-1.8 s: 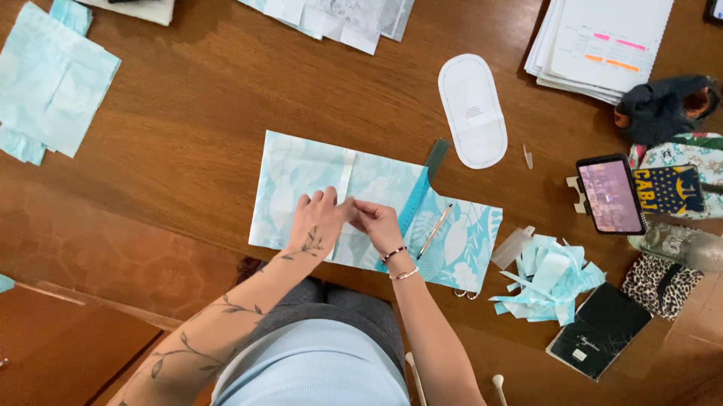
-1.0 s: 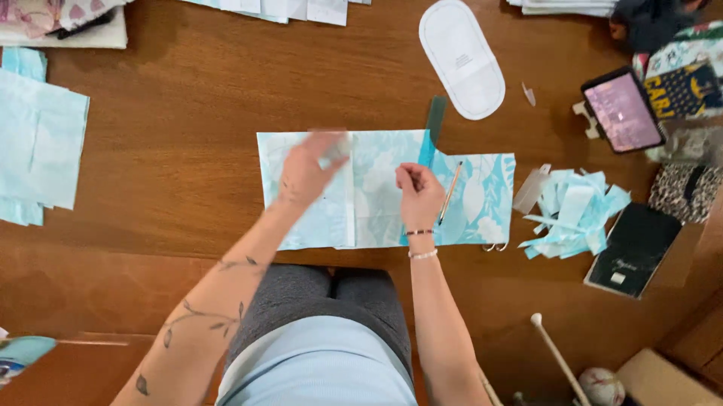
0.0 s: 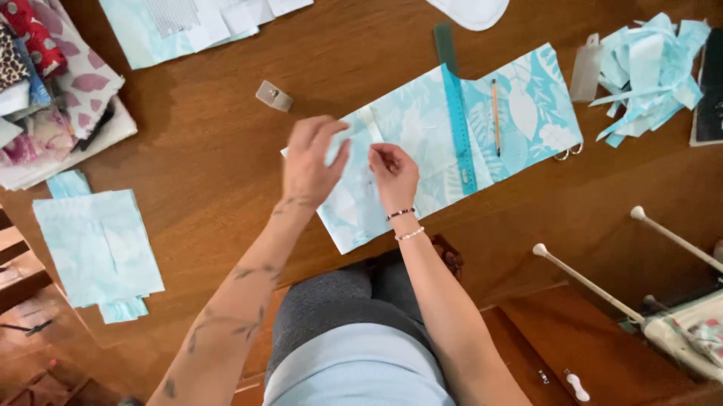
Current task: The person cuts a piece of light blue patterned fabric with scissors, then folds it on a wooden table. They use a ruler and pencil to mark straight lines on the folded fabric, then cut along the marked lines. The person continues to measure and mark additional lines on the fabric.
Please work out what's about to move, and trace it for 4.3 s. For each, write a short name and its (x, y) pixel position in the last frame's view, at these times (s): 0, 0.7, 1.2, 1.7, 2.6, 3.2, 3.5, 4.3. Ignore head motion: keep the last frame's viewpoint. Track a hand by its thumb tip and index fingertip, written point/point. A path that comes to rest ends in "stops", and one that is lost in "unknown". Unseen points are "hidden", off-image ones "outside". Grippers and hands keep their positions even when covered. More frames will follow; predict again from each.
left hand: (344, 138)/(344, 122) (356, 137)/(354, 125) (353, 133)/(354, 124) (361, 143)/(359, 129) (394, 184)/(387, 188) (392, 194)/(392, 184) (402, 186)/(406, 180) (400, 189)/(399, 195)
right hand: (372, 153)/(373, 149) (368, 158)/(369, 155) (366, 151)/(368, 147) (367, 150)/(383, 152) (434, 131)/(442, 128) (406, 206)/(407, 203) (403, 216)/(405, 214) (405, 215)/(406, 213)

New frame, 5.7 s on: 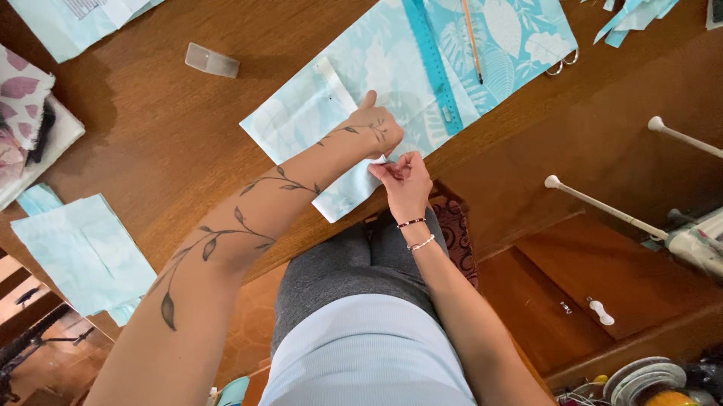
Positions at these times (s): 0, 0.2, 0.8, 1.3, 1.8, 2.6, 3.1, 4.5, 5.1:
long light blue patterned fabric: (407, 88) (408, 88) (405, 87) (401, 89) (400, 96) (399, 66) (422, 43) (354, 123) (356, 128)
metal scissors: (561, 62) (561, 62) (561, 62) (558, 65) (558, 69) (488, 18) outside (422, 48) (468, 11)
blue plastic ruler: (430, 54) (430, 54) (430, 54) (430, 54) (430, 54) outside outside outside outside
orange pencil: (472, 39) (472, 39) (472, 39) (472, 39) (472, 39) outside outside outside outside
left hand: (377, 146)/(378, 157) (377, 150)/(380, 155) (342, 116)/(349, 115) (367, 196)/(365, 166) (343, 151)/(360, 105) (389, 136)/(365, 123) (409, 152)/(397, 159) (256, 216)/(265, 205) (251, 222)/(256, 220)
right hand: (371, 166)/(398, 169) (370, 166)/(399, 168) (390, 171)/(398, 167) (557, 74)/(568, 58) (552, 80)/(564, 71) (469, 59)/(476, 55) outside (463, 62)/(449, 17) (512, 17)/outside

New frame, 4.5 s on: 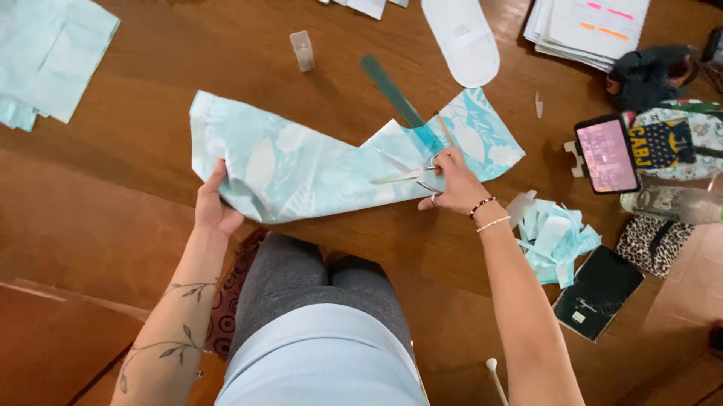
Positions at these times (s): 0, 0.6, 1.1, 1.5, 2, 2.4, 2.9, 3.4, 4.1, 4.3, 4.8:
long light blue patterned fabric: (339, 171) (334, 176) (357, 162) (323, 150) (336, 185) (346, 193) (330, 183) stops
metal scissors: (413, 175) (448, 182) (457, 103) (375, 180) (416, 152) (416, 88) (408, 74) (400, 69) stops
blue plastic ruler: (403, 107) (403, 107) (403, 107) (403, 107) (403, 107) (403, 107) (403, 107) (386, 98) (282, 122) (275, 118) (273, 123)
left hand: (220, 154)/(232, 155) (214, 154)/(216, 156) (216, 153)/(188, 139) (294, 176)/(286, 144) (320, 211)/(319, 175) (324, 197)/(322, 166) (300, 154)/(299, 117) (284, 159)/(290, 138) (288, 169)/(285, 131) (287, 166)/(285, 131) (289, 137)/(250, 112)
right hand: (426, 204)/(439, 176) (465, 207)/(472, 180) (466, 131)/(491, 106) (382, 198)/(404, 184) (403, 178)/(427, 183) (420, 117)/(432, 109) (424, 113)/(433, 107) (413, 135)/(422, 132) (320, 155)/(323, 140) (323, 162)/(331, 147) (332, 182)/(340, 165)

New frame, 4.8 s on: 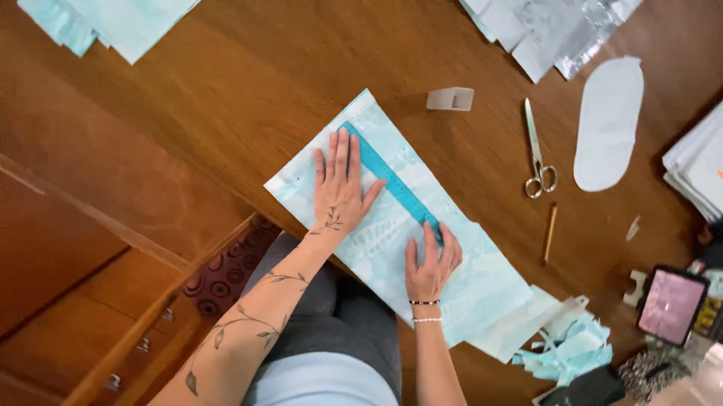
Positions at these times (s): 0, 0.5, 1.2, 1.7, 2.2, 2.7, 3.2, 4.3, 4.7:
blue plastic ruler: (392, 182) (390, 174) (393, 172) (396, 173) (420, 172) (431, 181) (417, 182) stops
orange pencil: (549, 233) (549, 233) (549, 233) (549, 233) (549, 233) (549, 233) (549, 233) (487, 276) (479, 274)
left hand: (387, 179)/(356, 137) (393, 170)/(361, 131) (408, 180)/(363, 130) (409, 176)/(364, 127) (413, 190)/(363, 125) (407, 189)/(359, 123) stops
right hand: (411, 240)/(426, 225) (432, 243)/(435, 227) (431, 243)/(437, 225) (431, 242)/(437, 223) (429, 240)/(438, 222) (423, 241)/(447, 225) (468, 254)/(493, 247) (470, 248)/(476, 250) (465, 248)/(465, 249)

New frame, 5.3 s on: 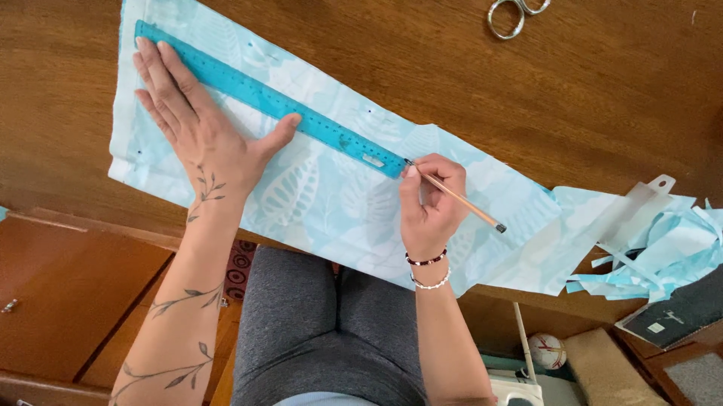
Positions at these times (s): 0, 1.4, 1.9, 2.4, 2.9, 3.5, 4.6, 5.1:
blue plastic ruler: (271, 101) (286, 103) (286, 107) (290, 109) (295, 113) stops
orange pencil: (455, 196) (503, 209) (491, 216) (453, 208) (453, 207) (454, 208) (487, 201) (479, 203)
left hand: (305, 114)/(162, 50) (320, 114)/(183, 55) (323, 122)/(185, 59) (387, 217)/(391, 180) (391, 213)/(402, 180) stops
right hand: (414, 169)/(419, 172) (463, 178)/(472, 181) (457, 182)/(455, 183) (414, 183)/(421, 173) (415, 184)/(426, 174) (415, 184)/(426, 174) (444, 174)/(454, 180) (440, 173)/(441, 177)

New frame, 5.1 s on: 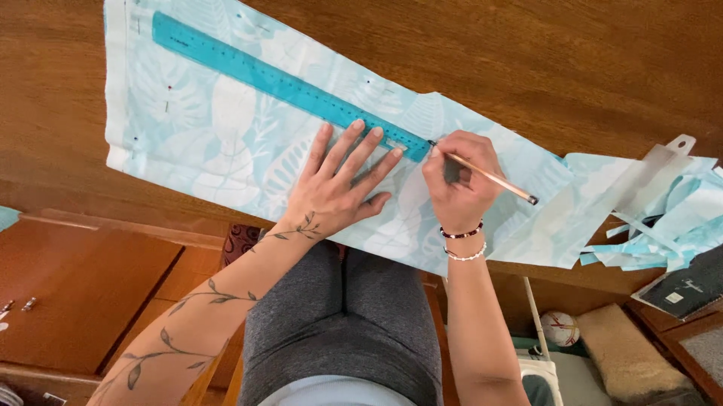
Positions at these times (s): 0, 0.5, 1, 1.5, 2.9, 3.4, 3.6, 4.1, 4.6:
blue plastic ruler: (291, 90) (293, 88) (292, 86) (330, 179) (233, 190) (233, 187) (238, 183) (256, 188) (256, 188)
orange pencil: (483, 173) (483, 173) (507, 174) (440, 147) (449, 143) (447, 156) (448, 188) (404, 237) (398, 243)
left hand: (391, 188)/(402, 151) (391, 188)/(403, 150) (389, 186)/(403, 152) (383, 226)/(360, 182) (281, 193)/(171, 160) (286, 196)/(179, 156) (309, 204)/(182, 157) (310, 197)/(179, 156) (301, 199)/(183, 153)
right hand: (441, 143)/(442, 147) (442, 143)/(441, 147) (464, 141)/(469, 137) (388, 150)/(406, 111) (405, 133)/(426, 92) (412, 146)/(430, 111) (441, 182)/(433, 150) (370, 230)/(380, 227) (361, 229)/(361, 233)

